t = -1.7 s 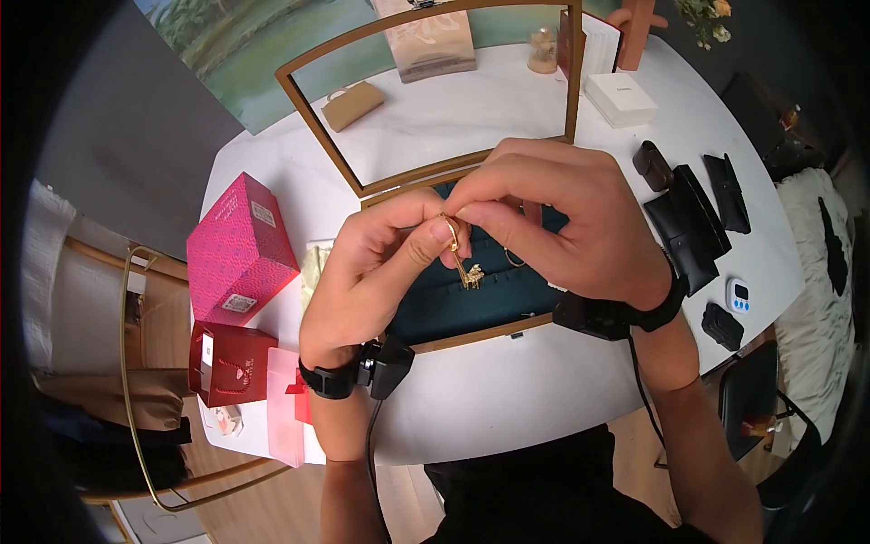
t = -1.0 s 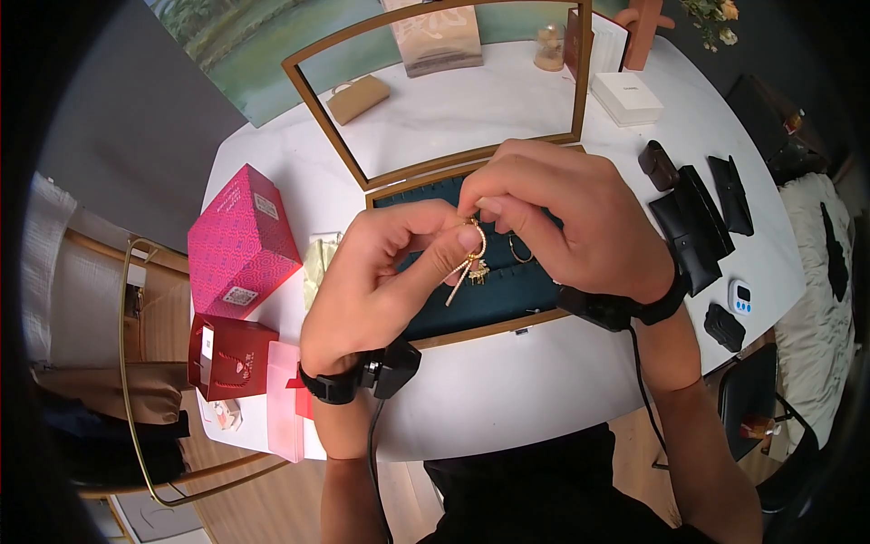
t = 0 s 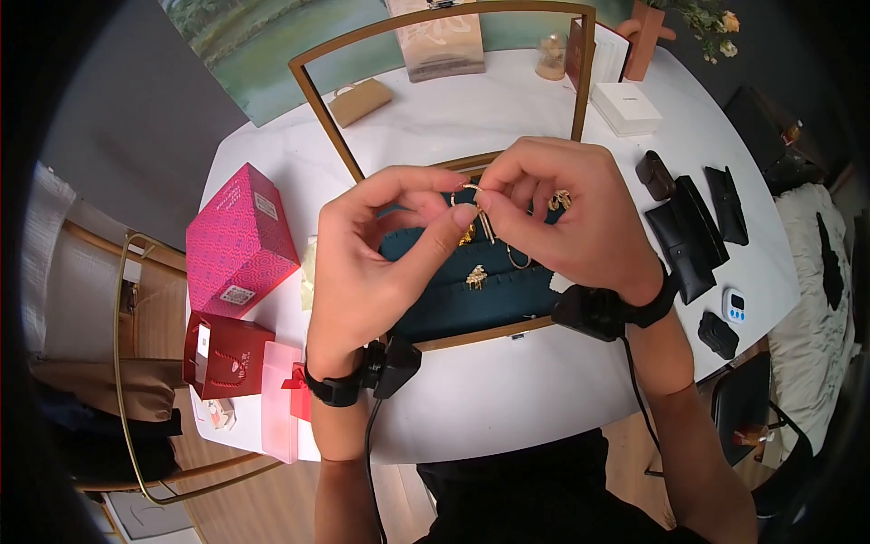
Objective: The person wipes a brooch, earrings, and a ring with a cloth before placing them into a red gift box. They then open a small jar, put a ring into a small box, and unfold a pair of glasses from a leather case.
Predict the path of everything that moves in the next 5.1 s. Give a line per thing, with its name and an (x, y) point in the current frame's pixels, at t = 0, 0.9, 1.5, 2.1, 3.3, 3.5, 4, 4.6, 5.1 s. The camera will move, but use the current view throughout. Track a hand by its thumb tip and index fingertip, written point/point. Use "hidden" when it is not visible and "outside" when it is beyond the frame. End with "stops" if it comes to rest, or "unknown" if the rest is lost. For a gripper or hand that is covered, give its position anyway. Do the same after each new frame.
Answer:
gold ring with dangling tassels: (474, 205) (480, 184) (471, 192) (469, 181) (479, 200) (520, 170) (506, 206) (492, 242) (492, 242)
red gift box base with black lining: (302, 400) (302, 400) (302, 400) (302, 400) (302, 400) (302, 400) (302, 400) (302, 400) (331, 411)
red gift box lid with bow: (299, 386) (299, 386) (299, 386) (299, 386) (299, 386) (299, 386) (299, 386) (299, 386) (331, 396)
left hand: (465, 210)/(462, 192) (430, 177)/(446, 153) (460, 190)/(445, 161) (452, 186)/(448, 163) (459, 189)/(460, 170) (469, 193)/(467, 176) (441, 198)/(424, 171) (332, 383)/(296, 364) (349, 411)/(305, 395)
right hand: (492, 209)/(497, 201) (501, 177)/(504, 179) (492, 199)/(494, 192) (490, 180)/(478, 172) (494, 196)/(486, 173) (495, 192)/(489, 170) (499, 191)/(491, 177) (483, 211)/(504, 213) (478, 222)/(494, 219)

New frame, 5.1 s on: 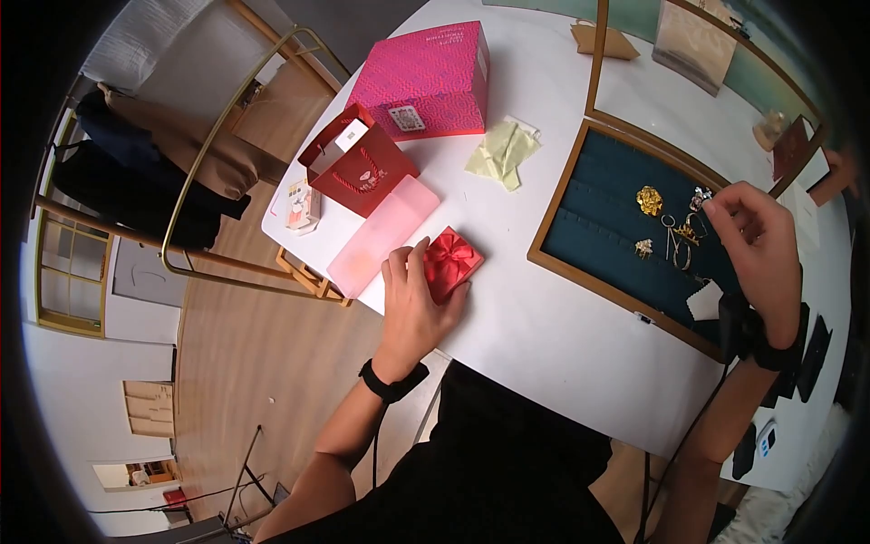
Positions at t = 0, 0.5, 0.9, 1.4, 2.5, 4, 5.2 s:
red gift box base with black lining: (450, 272) (642, 216) (789, 188) (756, 171) (705, 108) (706, 120) (598, 37)
red gift box lid with bow: (451, 260) (641, 196) (781, 175) (749, 165) (777, 224) (724, 233) (724, 233)
diamond-shaped drop earring: hidden hidden hidden hidden (708, 139) (763, 191) (624, 189)
diamond-shaped drop earring: hidden hidden hidden hidden (685, 121) (691, 137) (598, 29)
gold star stud earring: hidden hidden hidden hidden (702, 115) (709, 131) hidden
small thin gold ring: hidden hidden hidden hidden hidden (706, 164) (636, 43)
left hand: (457, 284)/(429, 243) (629, 238)/(627, 135) (769, 160)/(753, 109) (713, 112)/(752, 146) (665, 66)/(718, 93) (674, 78)/(720, 112) outside
right hand: (710, 205)/(716, 213) (693, 220)/(699, 164) (805, 183)/(794, 154) (722, 214)/(766, 122) (754, 239)/(779, 200) (774, 184)/(773, 176) (627, 174)/(629, 175)

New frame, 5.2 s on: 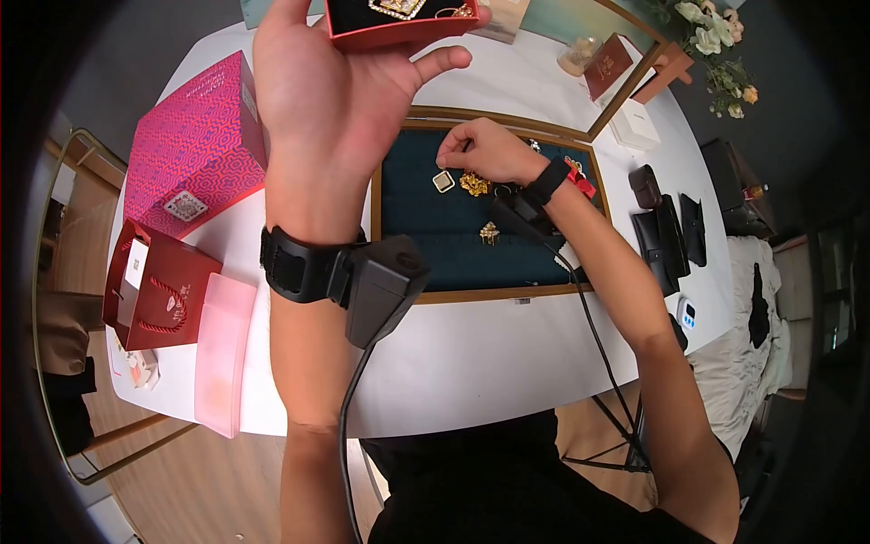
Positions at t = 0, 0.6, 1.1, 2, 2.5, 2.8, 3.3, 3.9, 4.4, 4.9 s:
red gift box base with black lining: (402, 16) (515, 35) (540, 57) (342, 10) (357, 10) (367, 9) (465, 2) (562, 112) (555, 125) (478, 58)
diamond-shaped drop earring: (396, 7) (553, 28) (593, 65) (430, 190) (422, 180) (421, 181) hidden hidden hidden (449, 173)
gold star stud earring: hidden (530, 53) hidden hidden hidden hidden (487, 16) (566, 124) (552, 136) hidden
pearl stud earring: hidden outside (571, 27) hidden hidden hidden outside (590, 80) (583, 96) (500, 19)
small crystal stud earring: hidden (487, 5) (519, 29) hidden hidden hidden outside (543, 83) (542, 98) (452, 33)
small thin gold ring: (453, 12) (547, 93) (498, 55) outside outside outside (507, 53) (581, 158) (569, 164) hidden
left hand: outside outside/(537, 12) (485, 11)/(557, 36) outside outside outside outside (523, 63)/(572, 81) (533, 71)/(573, 101) (452, 16)/(500, 32)
right hand: (440, 161)/(442, 161) (605, 24)/(590, 21) (553, 78)/(551, 59) (426, 180)/(430, 183) (425, 165)/(428, 166) (418, 169)/(426, 167) (468, 107)/(460, 112) (604, 131)/(606, 111) (576, 143)/(586, 138) (578, 116)/(579, 118)

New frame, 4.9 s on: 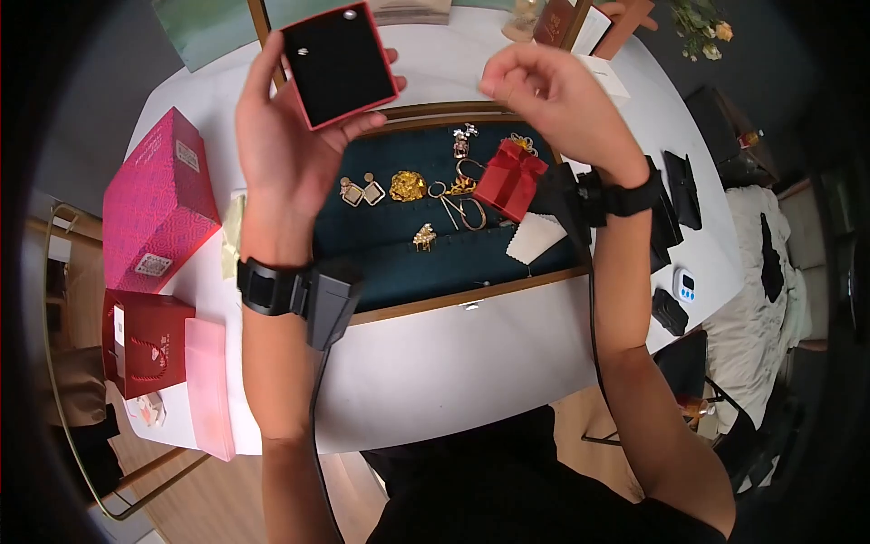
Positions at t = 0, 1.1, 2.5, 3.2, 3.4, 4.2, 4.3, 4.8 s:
red gift box base with black lining: (339, 65) (447, 110) (393, 89) (298, 64) (271, 60) (285, 59) (285, 59) (301, 60)
pearl stud earring: (349, 15) (469, 69) (514, 71) hidden hidden hidden hidden hidden
small crystal stud earring: (302, 52) (420, 86) (360, 73) (258, 57) (230, 57) (240, 51) (239, 50) (252, 48)
left hand: (286, 39)/(364, 27) (397, 59)/(474, 81) (341, 54)/(397, 58) unknown
right hand: (482, 90)/(489, 91) (544, 69)/(545, 65) (522, 73)/(527, 70) (495, 135)/(496, 132) (492, 136)/(493, 132) (445, 150)/(444, 147) (443, 155)/(443, 151) (441, 158)/(441, 153)

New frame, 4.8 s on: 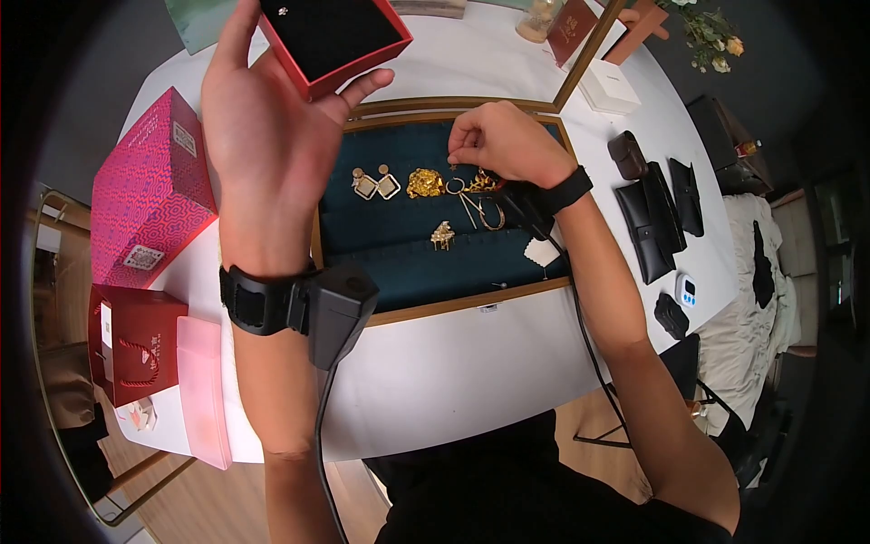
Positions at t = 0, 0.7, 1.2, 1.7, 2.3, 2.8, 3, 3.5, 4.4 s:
red gift box base with black lining: (334, 31) (509, 113) (510, 123) (281, 21) (256, 36) (294, 24) (345, 19) (442, 58) (487, 94)
small crystal stud earring: (283, 11) (488, 81) (504, 82) (481, 125) (473, 145) (467, 159) (467, 159) (467, 159) hidden
gold brooch with yellow gem: (539, 144) (539, 144) (539, 144) (539, 144) (539, 144) (539, 144) (539, 144) (536, 146) (607, 106)
left hand: (260, 7)/outside (462, 48)/(526, 72) (483, 56)/(529, 83) (212, 8)/outside outside outside outside (381, 0)/(463, 24) (438, 34)/(501, 61)
right hand: (461, 154)/(460, 149) (532, 91)/(533, 83) (520, 95)/(522, 92) (497, 113)/(497, 110) (480, 154)/(481, 152) (549, 98)/(547, 95) (584, 107)/(586, 105) (534, 143)/(546, 133) (605, 79)/(599, 75)

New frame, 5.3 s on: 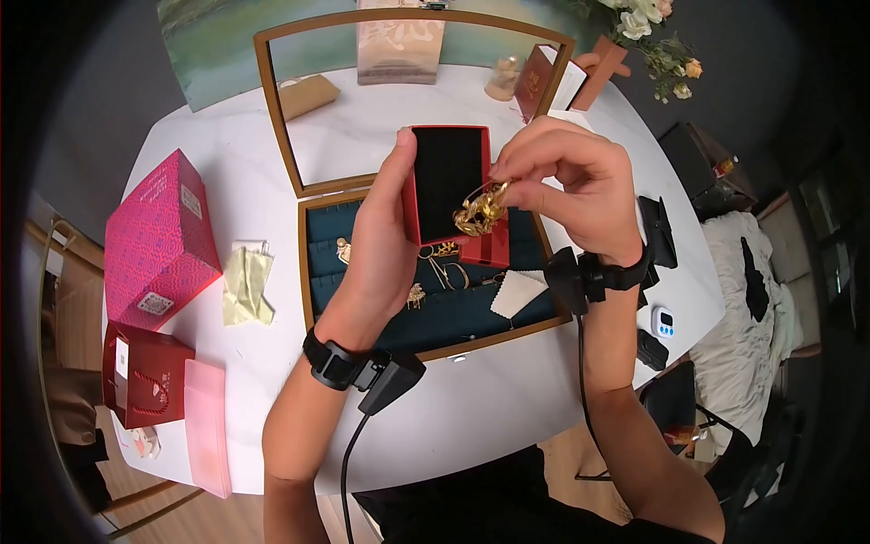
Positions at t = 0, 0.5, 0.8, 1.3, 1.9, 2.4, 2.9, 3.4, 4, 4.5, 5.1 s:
red gift box base with black lining: (449, 181) (451, 191) (451, 189) (444, 185) (452, 192) (454, 190) (441, 186) (389, 198) (331, 345) (372, 426) (425, 439)
gold brooch with yellow gem: (481, 208) (463, 205) (463, 201) (458, 234) (459, 224) (464, 217) (460, 203) (485, 189) (481, 208) (479, 220) (498, 190)
left hand: (401, 133)/(463, 139) (410, 142)/(469, 147) (409, 143)/(469, 148) (407, 137)/(463, 139) (412, 147)/(464, 150) (422, 163)/(458, 163) (409, 150)/(458, 155) (368, 172)/(379, 186) (306, 339)/(297, 309) (350, 423)/(329, 395) (447, 220)/(440, 193)
right hand: (499, 204)/(498, 182) (478, 177)/(478, 165) (479, 178)/(482, 167) (469, 205)/(472, 197) (458, 193)/(467, 184) (466, 180)/(476, 173) (480, 188)/(485, 175) (509, 171)/(513, 162) (499, 179)/(503, 174) (493, 190)/(496, 184) (511, 159)/(499, 154)

